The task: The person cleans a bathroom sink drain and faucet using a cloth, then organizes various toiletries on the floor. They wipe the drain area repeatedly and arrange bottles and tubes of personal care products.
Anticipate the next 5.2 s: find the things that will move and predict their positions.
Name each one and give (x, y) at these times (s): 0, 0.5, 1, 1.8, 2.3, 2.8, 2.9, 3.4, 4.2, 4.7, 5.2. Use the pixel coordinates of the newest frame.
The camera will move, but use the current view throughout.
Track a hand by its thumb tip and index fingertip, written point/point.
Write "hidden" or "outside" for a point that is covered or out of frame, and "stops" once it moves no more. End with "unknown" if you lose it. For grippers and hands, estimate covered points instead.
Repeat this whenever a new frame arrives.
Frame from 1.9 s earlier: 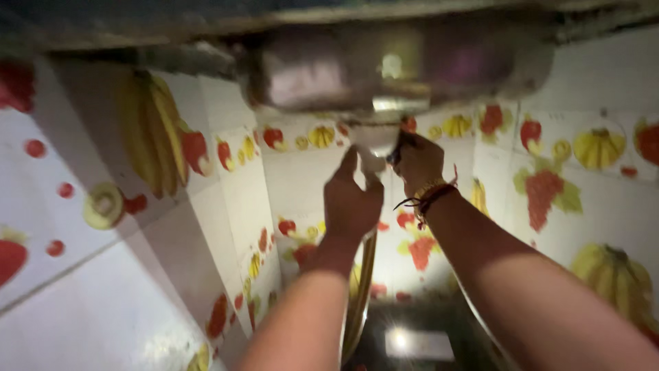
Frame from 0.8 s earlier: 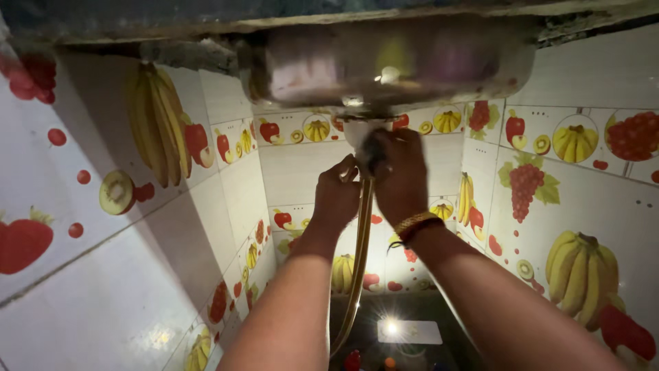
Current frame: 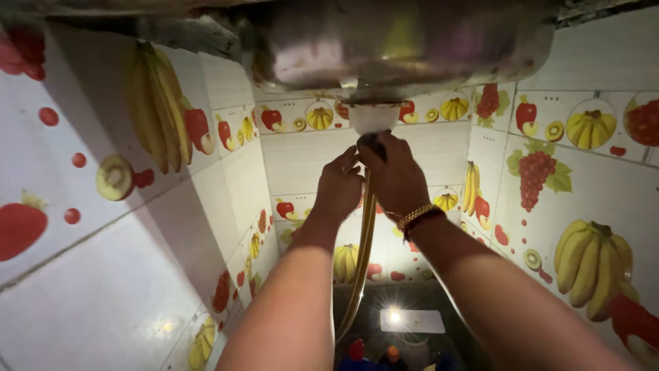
dark grey cloth: (371, 145) (363, 104) (356, 107) (358, 114) (340, 125) (343, 121) (347, 118) (376, 203) (390, 225) (400, 232) (408, 237)
left hand: (356, 180)/(357, 146) (354, 172)/(346, 140) (345, 165)/(348, 144) (333, 175)/(332, 149) (327, 166)/(326, 156) (321, 171)/(320, 166) (321, 170)/(320, 164) (362, 171)/(371, 175) (394, 187)/(387, 188) (391, 184)/(385, 177) (397, 249)/(392, 220)
right hand: (372, 166)/(362, 144) (358, 147)/(348, 117) (345, 160)/(344, 145) (370, 156)/(371, 145) (349, 163)/(334, 138) (341, 154)/(328, 134) (351, 157)/(349, 144) (366, 170)/(367, 166) (404, 211)/(399, 203) (394, 235)/(395, 240) (422, 212)/(409, 207)

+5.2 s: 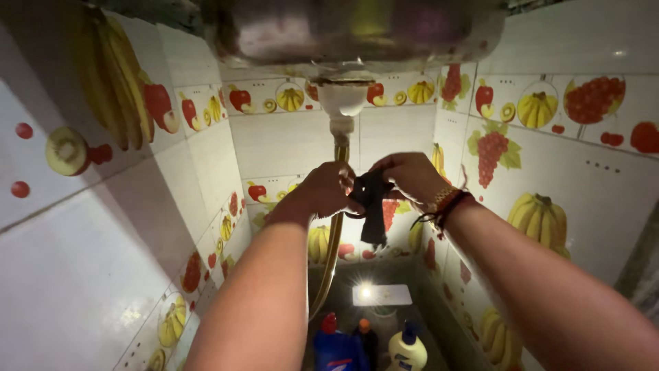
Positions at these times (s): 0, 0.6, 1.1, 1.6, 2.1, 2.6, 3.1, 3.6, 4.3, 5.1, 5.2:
dark grey cloth: (371, 201) (355, 173) (341, 160) (385, 89) (381, 98) (386, 83) (381, 93) (389, 103) (375, 95) (320, 69) (302, 73)
left hand: (360, 213)/(356, 185) (347, 177)/(347, 183) (336, 148)/(344, 151) (335, 123)/(318, 101) (347, 135)/(324, 102) (355, 128)/(334, 101) (351, 132)/(332, 101) (356, 125)/(340, 105) (341, 127)/(338, 107) (307, 123)/(316, 110) (305, 124)/(313, 105)
right hand: (383, 176)/(372, 172) (373, 157)/(372, 150) (339, 170)/(342, 130) (388, 81)/(386, 100) (384, 89)/(377, 92) (389, 95)/(391, 98) (383, 99)/(381, 104) (388, 86)/(383, 92) (382, 85)/(367, 84) (334, 114)/(328, 97) (317, 120)/(300, 95)

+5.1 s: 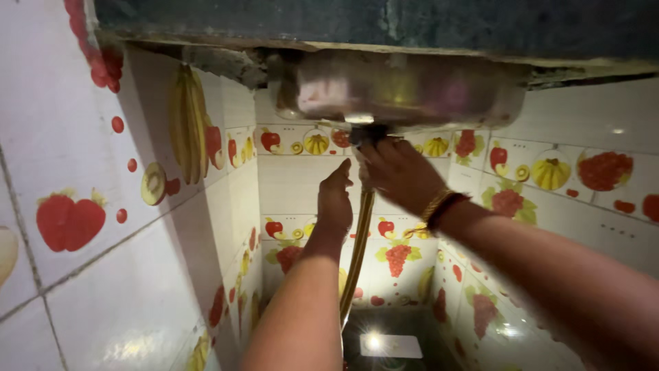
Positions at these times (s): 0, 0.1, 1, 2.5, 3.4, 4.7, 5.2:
dark grey cloth: (368, 134) (352, 136) (369, 142) (367, 147) (366, 153) (404, 149) (395, 159)
left hand: (344, 175)/(351, 163) (343, 176)/(350, 158) (343, 168)/(349, 167) (380, 189)/(363, 147) (384, 189)/(373, 161) (377, 176)/(365, 142) (362, 176)/(364, 141)
right hand: (376, 173)/(372, 158) (360, 177)/(348, 154) (387, 184)/(380, 168) (391, 179)/(376, 162) (388, 191)/(375, 168) (421, 127)/(410, 135) (382, 158)/(388, 139)

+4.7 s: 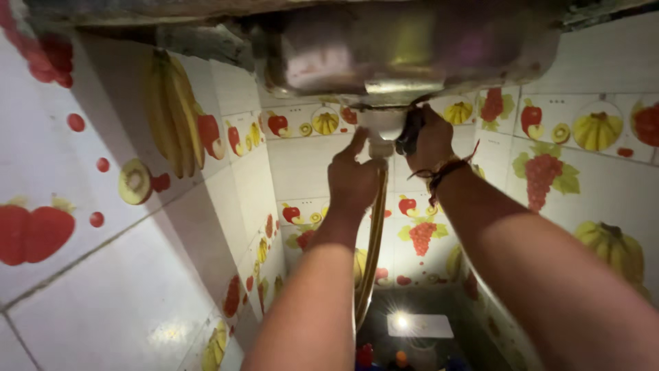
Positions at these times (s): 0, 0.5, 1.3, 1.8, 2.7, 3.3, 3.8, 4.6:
dark grey cloth: (410, 131) (401, 143) (360, 117) (371, 141) (360, 112) (356, 120) (364, 139) (366, 152)
left hand: (382, 165)/(366, 130) (365, 167)/(365, 129) (338, 168)/(340, 155) (337, 166)/(344, 154) (331, 169)/(337, 162) (331, 172)/(337, 166) (336, 171)/(344, 168) (339, 170)/(350, 168)
right hand: (427, 105)/(415, 116) (387, 143)/(392, 123) (360, 164)/(354, 142) (361, 179)/(360, 164) (358, 154)/(350, 131) (353, 162)/(353, 154) (365, 169)/(360, 161) (371, 179)/(355, 161)

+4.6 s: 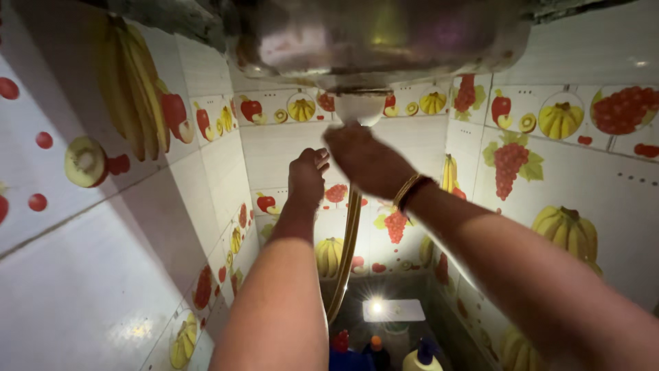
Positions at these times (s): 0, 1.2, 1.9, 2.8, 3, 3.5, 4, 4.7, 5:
dark grey cloth: (342, 132) (372, 158) (377, 153) outside outside outside outside outside outside
left hand: (314, 151)/(326, 150) (338, 154)/(354, 140) (340, 159)/(351, 147) outside outside outside outside outside outside
right hand: (347, 160)/(331, 141) (379, 137)/(364, 140) (378, 171)/(380, 143) outside outside outside outside outside outside

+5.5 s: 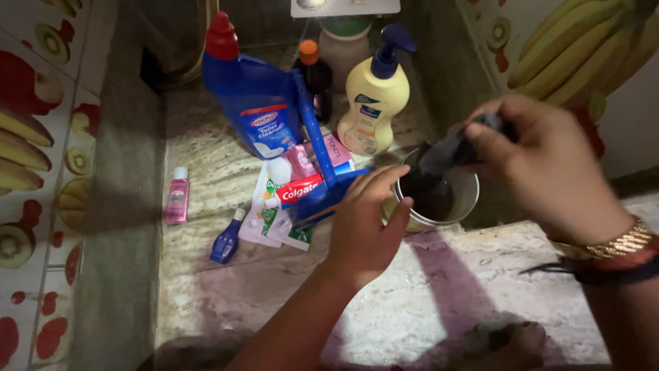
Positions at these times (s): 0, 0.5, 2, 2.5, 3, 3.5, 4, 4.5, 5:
dark grey cloth: (448, 153) (472, 147) (448, 171) (457, 150) (451, 154) (451, 152) (445, 161) (427, 170) (422, 172)
left hand: (408, 199)/(404, 163) (435, 176)/(433, 156) (434, 195)/(438, 161) (445, 187)/(437, 142) (418, 165)/(422, 149) (408, 147)/(429, 155) (419, 150)/(421, 177) (408, 150)/(424, 154) (404, 149)/(421, 153)
right hand: (473, 132)/(463, 129) (522, 130)/(499, 120) (450, 154)/(440, 144) (447, 149)/(441, 129) (436, 168)/(436, 139) (442, 167)/(437, 137) (432, 174)/(429, 164) (429, 139)/(424, 162) (427, 140)/(426, 163)

